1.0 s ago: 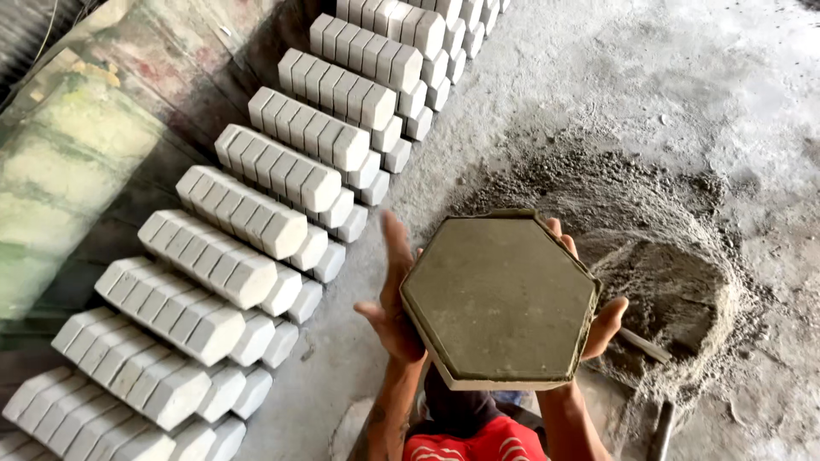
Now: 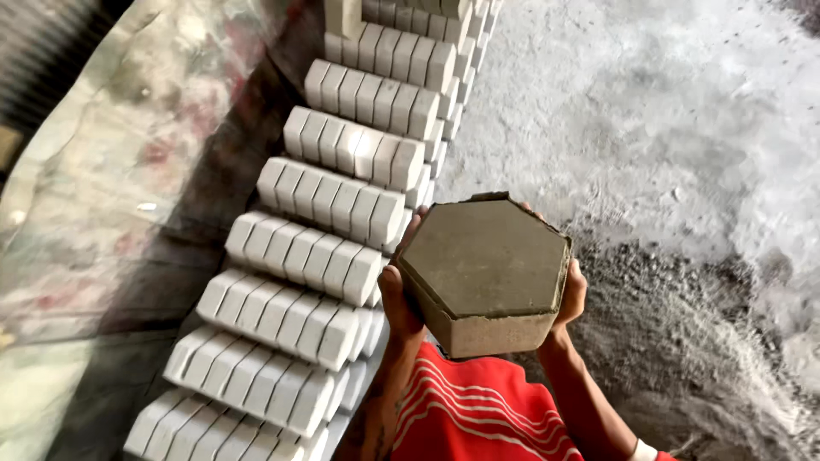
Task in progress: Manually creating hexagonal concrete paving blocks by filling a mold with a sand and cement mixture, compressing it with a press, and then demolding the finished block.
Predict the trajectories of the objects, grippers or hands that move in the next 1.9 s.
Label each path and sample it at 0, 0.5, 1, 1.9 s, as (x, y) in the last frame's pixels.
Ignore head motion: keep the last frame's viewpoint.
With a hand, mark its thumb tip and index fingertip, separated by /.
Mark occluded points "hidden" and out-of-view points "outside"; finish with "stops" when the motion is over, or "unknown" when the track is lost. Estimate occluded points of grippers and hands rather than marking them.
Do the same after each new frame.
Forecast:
dark gray wet hexagonal concrete block: (486, 271) (525, 44) outside (374, 0)
left hand: (387, 257)/(422, 214) outside outside (347, 0)/(354, 6)
right hand: (578, 250)/(549, 244) (579, 41)/(554, 56) outside outside

